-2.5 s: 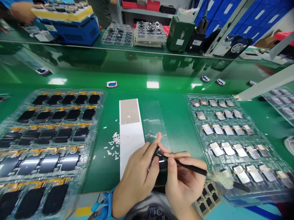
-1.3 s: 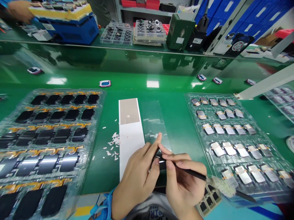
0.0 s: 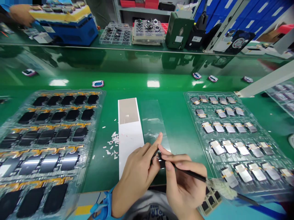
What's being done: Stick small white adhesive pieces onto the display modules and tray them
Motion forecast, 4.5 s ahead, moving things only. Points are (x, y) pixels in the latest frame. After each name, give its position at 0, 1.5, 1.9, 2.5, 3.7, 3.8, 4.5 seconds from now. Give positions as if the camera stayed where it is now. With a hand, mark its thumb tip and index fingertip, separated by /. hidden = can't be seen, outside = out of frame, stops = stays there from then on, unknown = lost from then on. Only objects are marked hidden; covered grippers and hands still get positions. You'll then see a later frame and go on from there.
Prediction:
black tweezers with adhesive wad: (202, 178) hidden (227, 104) (186, 151) (188, 148) (190, 148) (197, 171)
silver-backed display module: (157, 155) (223, 107) (220, 109) (213, 114) stops
silver-backed display module: (221, 113) hidden (226, 110) (173, 162) (159, 155) (159, 155) (145, 149)
right hand: (169, 163)/(177, 167) (215, 108)/(216, 105) (218, 113)/(222, 111) (181, 164)/(184, 162) (172, 150)/(175, 150) (175, 149)/(178, 150) (169, 158)/(176, 162)

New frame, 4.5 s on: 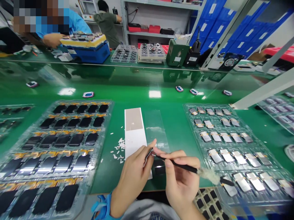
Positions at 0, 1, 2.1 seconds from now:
black tweezers with adhesive wad: (193, 169) (187, 169) (186, 174)

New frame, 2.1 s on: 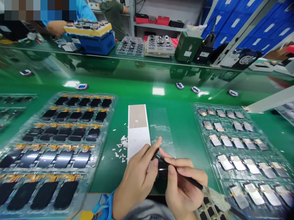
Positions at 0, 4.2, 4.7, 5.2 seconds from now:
black tweezers with adhesive wad: (198, 185) hidden hidden outside
silver-backed display module: (155, 154) (231, 126) stops
silver-backed display module: (238, 126) hidden hidden (166, 189)
right hand: (172, 165)/(180, 172) (247, 148)/(226, 129) (240, 150)/(216, 131) (247, 161)/(237, 180)

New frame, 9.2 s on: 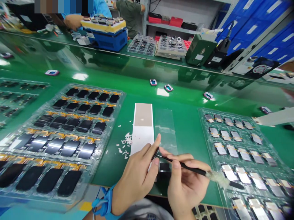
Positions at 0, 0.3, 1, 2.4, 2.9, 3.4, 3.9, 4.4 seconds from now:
black tweezers with adhesive wad: (201, 172) (201, 173) (200, 177) (268, 138) (262, 137) (255, 139) (204, 150) (199, 168)
silver-backed display module: (155, 154) (155, 154) (156, 154) (256, 138) (251, 140) stops
silver-backed display module: (256, 139) (256, 139) (256, 139) hidden (263, 142) (240, 143) (166, 177) (169, 169)
left hand: (157, 158)/(161, 136) (156, 158)/(162, 136) (156, 157)/(162, 136) (159, 162)/(154, 137) unknown
right hand: (176, 160)/(187, 166) (175, 160)/(186, 165) (173, 163)/(185, 169) (254, 135)/(256, 138) (257, 138)/(261, 138) (230, 139)/(229, 138) (192, 153)/(182, 164) (182, 167)/(183, 167)

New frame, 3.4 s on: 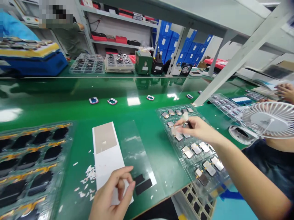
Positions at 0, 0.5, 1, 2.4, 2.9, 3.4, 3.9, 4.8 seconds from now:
black tweezers with adhesive wad: (187, 121) (154, 148) (163, 163) (170, 176) (168, 177) (169, 185) (169, 188) (167, 191)
silver-backed display module: (176, 130) (137, 187) (140, 178) (135, 179) (136, 175) (136, 177) (138, 178) (141, 178)
right hand: (176, 128)/(177, 127) (146, 157)/(144, 170) (151, 171)/(152, 169) (150, 179)/(155, 180) (149, 176)/(152, 179) (148, 182)/(153, 186) (146, 181)/(150, 185) (145, 184)/(148, 189)

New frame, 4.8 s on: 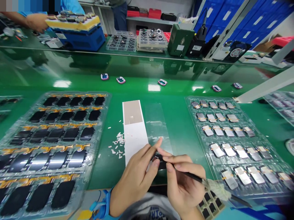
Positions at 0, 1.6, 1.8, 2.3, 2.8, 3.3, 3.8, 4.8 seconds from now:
black tweezers with adhesive wad: (201, 180) (214, 125) (208, 124) (220, 126) (201, 152) (190, 152) (190, 150) (206, 174)
silver-backed display module: (157, 157) (242, 119) stops
silver-backed display module: (208, 131) (204, 131) (203, 132) (201, 137) (152, 152) (159, 157) (160, 156) (153, 152)
right hand: (172, 164)/(178, 169) (211, 130)/(214, 128) (205, 135)/(208, 130) (200, 136)/(201, 134) (181, 152)/(177, 156) (174, 152)/(176, 152) (173, 149)/(178, 151) (175, 158)/(186, 164)

